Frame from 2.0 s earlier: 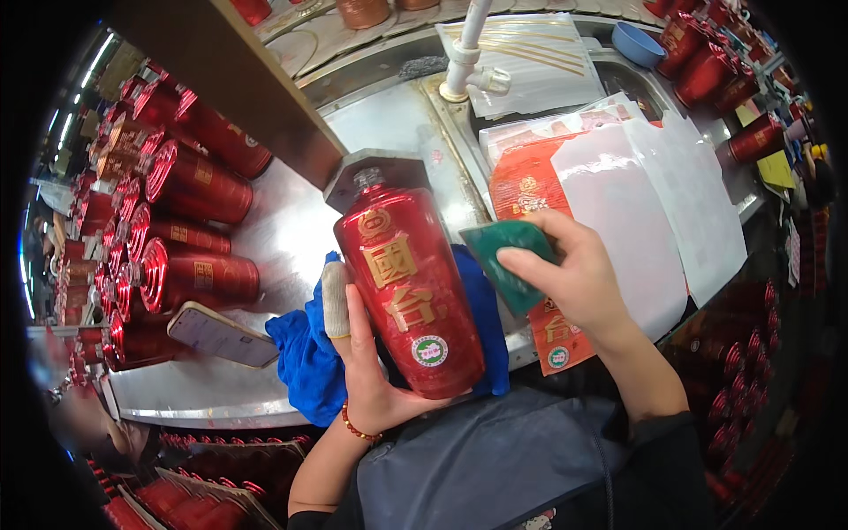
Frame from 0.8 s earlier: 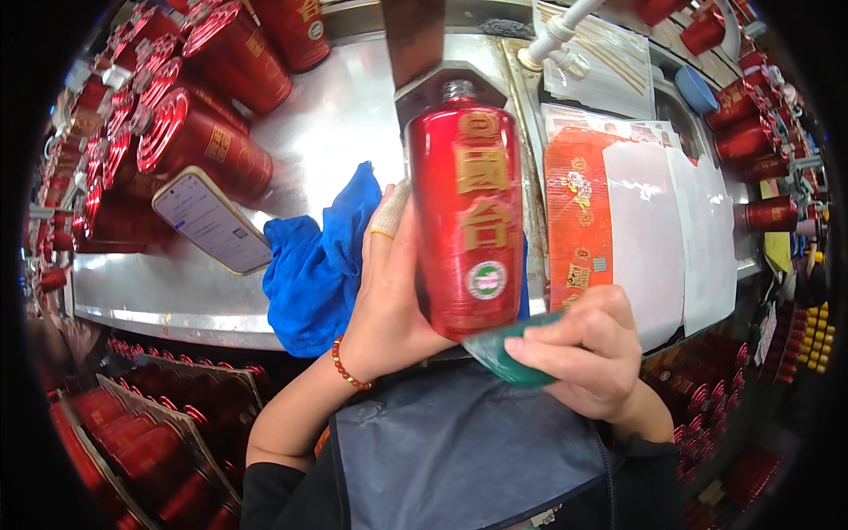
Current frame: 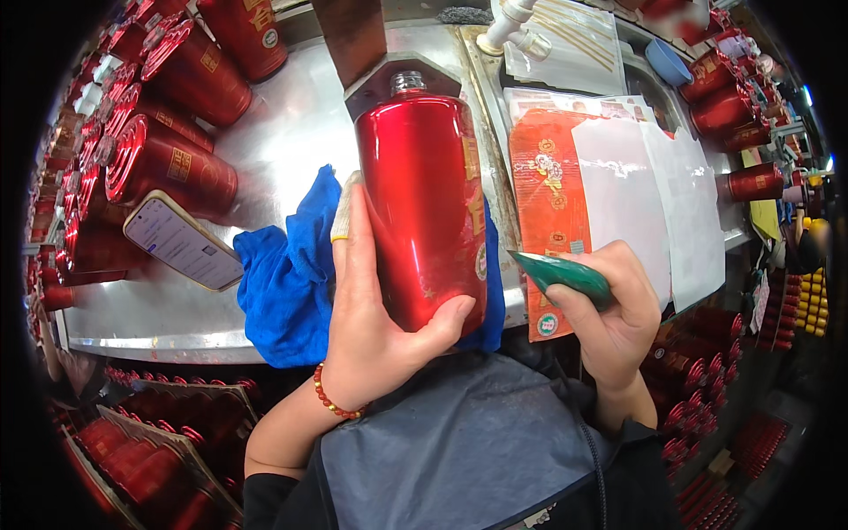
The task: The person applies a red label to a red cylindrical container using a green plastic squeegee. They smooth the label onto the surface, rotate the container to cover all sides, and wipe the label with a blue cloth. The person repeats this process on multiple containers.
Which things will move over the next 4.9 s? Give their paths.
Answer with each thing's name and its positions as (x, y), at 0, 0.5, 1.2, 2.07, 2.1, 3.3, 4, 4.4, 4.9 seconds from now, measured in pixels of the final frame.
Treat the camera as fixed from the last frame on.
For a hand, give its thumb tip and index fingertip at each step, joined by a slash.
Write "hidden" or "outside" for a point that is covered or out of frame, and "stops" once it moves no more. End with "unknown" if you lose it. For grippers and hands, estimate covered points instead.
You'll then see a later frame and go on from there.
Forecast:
green plastic squeegee: (563, 278) (470, 363) (447, 359) (440, 350) (436, 371) (534, 274) (464, 269) (470, 247) (447, 217)
left hand: (457, 302)/(356, 181) (461, 325)/(357, 190) (467, 319)/(366, 195) (466, 296)/(377, 192) (463, 296)/(375, 193) (454, 317)/(365, 193) (458, 327)/(364, 198) (464, 326)/(363, 197) unknown
right hand: (545, 288)/(564, 262) (496, 375)/(470, 355) (488, 354)/(451, 350) (481, 344)/(447, 339) (477, 351)/(437, 350) (521, 288)/(516, 252) (513, 268)/(488, 228) (516, 257)/(477, 218) (504, 238)/(458, 200)

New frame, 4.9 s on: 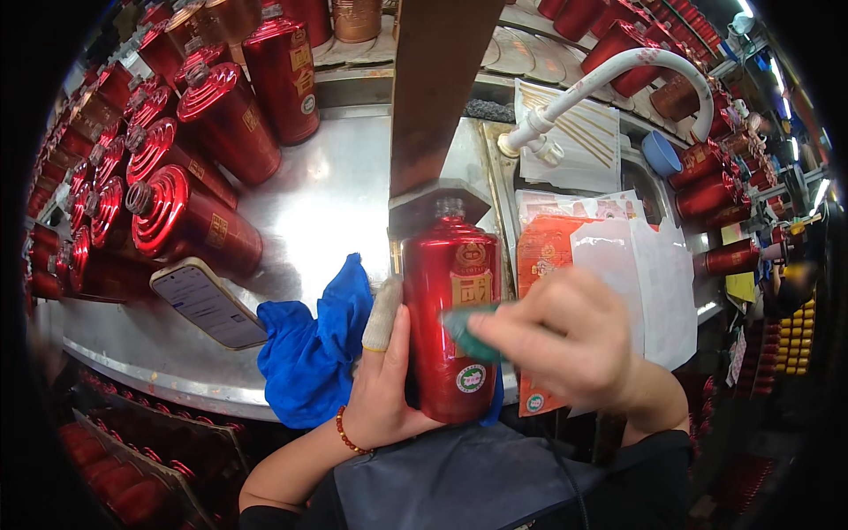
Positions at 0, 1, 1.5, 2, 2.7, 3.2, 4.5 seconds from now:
green plastic squeegee: (474, 330) (512, 305) (509, 258) (534, 307) (465, 439) (576, 376) (574, 352)
crumpled blue cloth: (310, 347) (310, 347) (310, 347) (310, 347) (310, 347) (310, 347) (433, 319)
right hand: (515, 347)/(487, 322) (522, 298)/(516, 269) (499, 275)/(497, 246) (524, 314)/(527, 289) (490, 444)/(469, 441) (557, 382)/(572, 368) (561, 359)/(573, 344)

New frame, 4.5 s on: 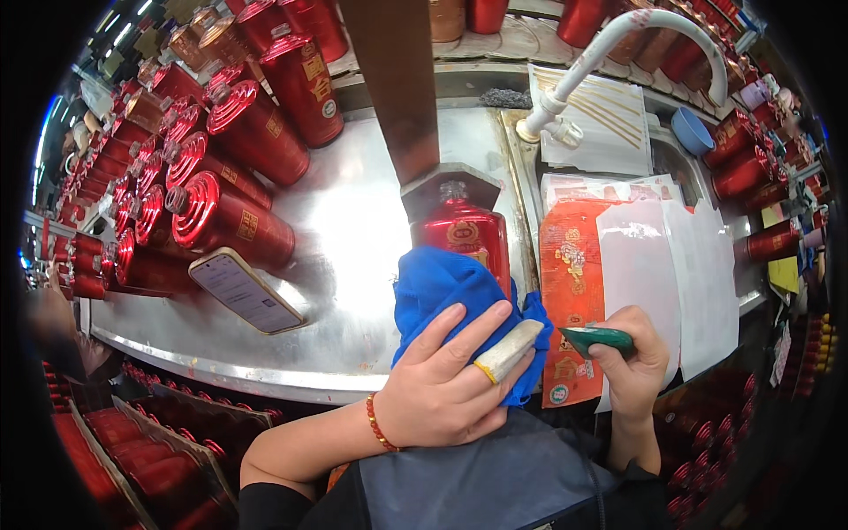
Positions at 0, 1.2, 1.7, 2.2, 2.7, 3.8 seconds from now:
red bottle with gold characters: (462, 258) (464, 296) (466, 293) (465, 296) (468, 296) (473, 292)
green plastic squeegee: (596, 341) (494, 294) (481, 316) (499, 288) (532, 264) (475, 411)
crumpled blue cloth: (450, 305) (331, 334) stops
left hand: (495, 400)/(524, 359) (499, 419)/(433, 280) (495, 393)/(438, 288) (495, 393)/(439, 290) (495, 396)/(437, 291) (487, 377)/(436, 285)
right hand: (583, 348)/(595, 331) (526, 323)/(492, 294) (524, 348)/(480, 305) (528, 328)/(492, 287) (535, 277)/(519, 248) (504, 423)/(468, 422)

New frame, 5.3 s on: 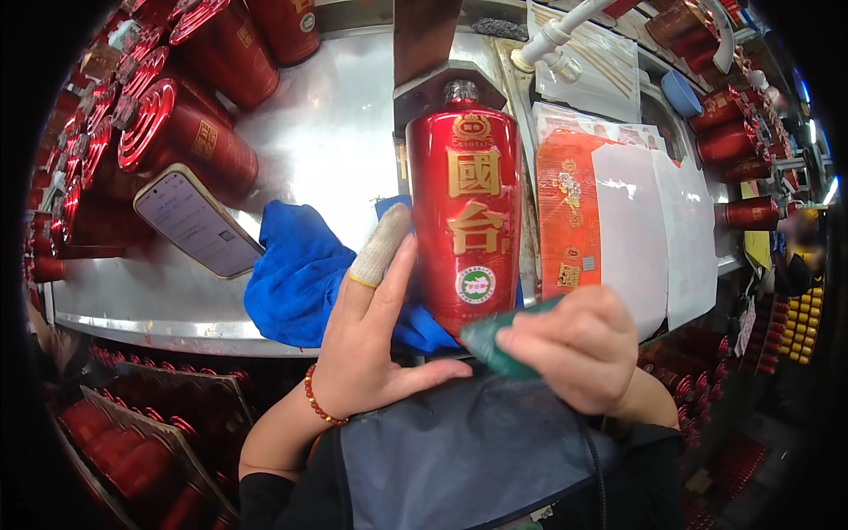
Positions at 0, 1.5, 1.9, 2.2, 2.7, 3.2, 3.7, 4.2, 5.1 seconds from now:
green plastic squeegee: (506, 339) (485, 371) (497, 337) (521, 299) (522, 276) (500, 275) (528, 240) (534, 196) (598, 173)
left hand: (463, 367)/(412, 230) (475, 322)/(417, 204) (472, 328)/(411, 208) (474, 328)/(412, 205) (491, 318)/(430, 198) (483, 330)/(414, 210) (490, 328)/(423, 206) (480, 338)/(413, 209) (543, 326)/(496, 194)
right hand: (531, 353)/(511, 334) (512, 382)/(484, 362) (532, 349)/(507, 323) (550, 317)/(533, 277) (544, 295)/(522, 257) (534, 293)/(505, 249) (552, 273)/(525, 222) (549, 234)/(528, 193) (576, 187)/(591, 156)

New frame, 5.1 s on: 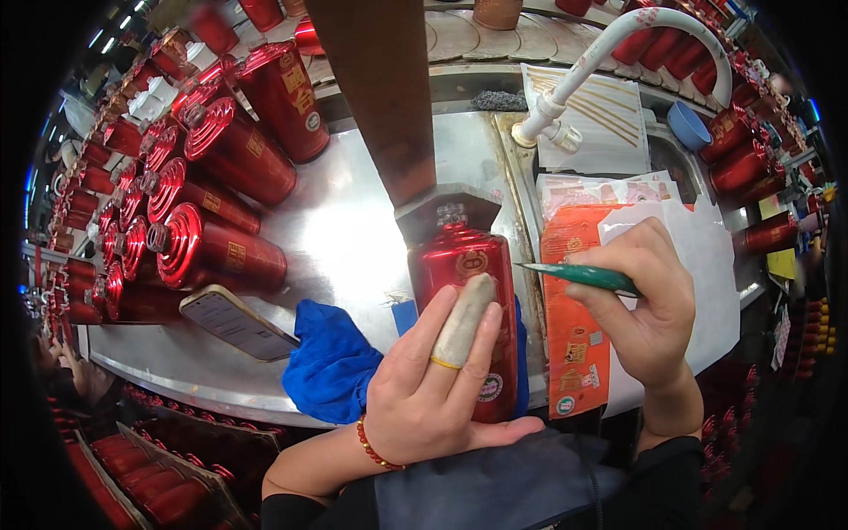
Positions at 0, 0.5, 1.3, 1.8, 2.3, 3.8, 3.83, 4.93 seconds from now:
green plastic squeegee: (586, 276) (557, 266) (512, 250) (523, 238) (596, 293) (543, 325) (529, 331) (529, 294)
left hand: (539, 410)/(490, 305) (533, 400)/(468, 303) (506, 428)/(449, 341) (486, 405)/(431, 331) (517, 404)/(500, 300) (488, 419)/(419, 310) (490, 418)/(419, 311) (502, 411)/(436, 316)

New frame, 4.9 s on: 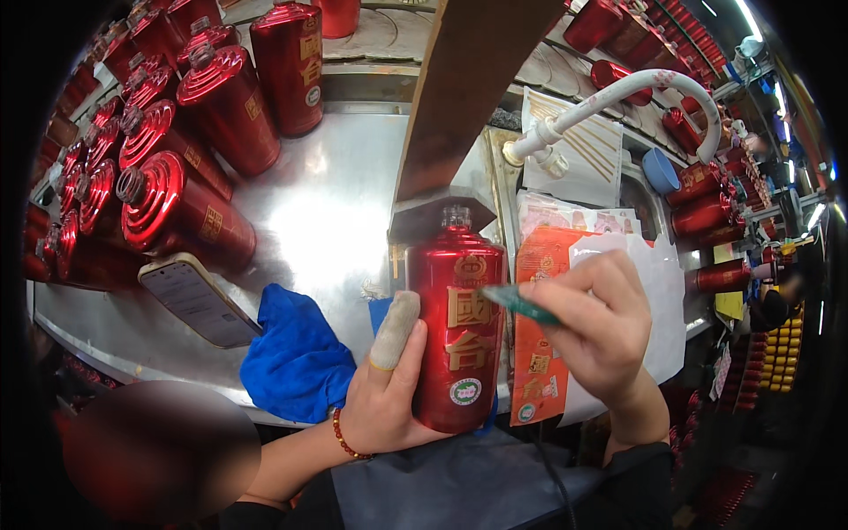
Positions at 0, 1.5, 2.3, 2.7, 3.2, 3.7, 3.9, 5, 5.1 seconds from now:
red bottle with gold characters: (456, 322) (450, 322) (438, 311) (416, 313) (415, 311) (413, 309) (406, 306) (410, 305) (414, 307)
green plastic squeegee: (519, 303) (557, 304) (555, 386) (648, 329) (640, 404) (618, 421) (619, 421) (646, 402) (674, 382)
glossy white backing sheet: (603, 285) (603, 285) (603, 285) (603, 285) (603, 285) (603, 285) (603, 285) (656, 304) (668, 302)
left hand: (468, 415)/(422, 316) (424, 411)/(407, 353) (432, 400)/(458, 345) (412, 403)/(394, 330) (392, 380)/(401, 325) (390, 377)/(386, 322) (394, 379)/(377, 319) (386, 370)/(378, 317) (395, 373)/(382, 318)
right hand: (530, 328)/(515, 306) (531, 327)/(534, 304) (553, 381)/(555, 356) (661, 293)/(640, 309) (645, 373)/(649, 364) (619, 391)/(636, 378) (620, 392)/(637, 378) (673, 358)/(671, 353) (693, 349)/(685, 346)

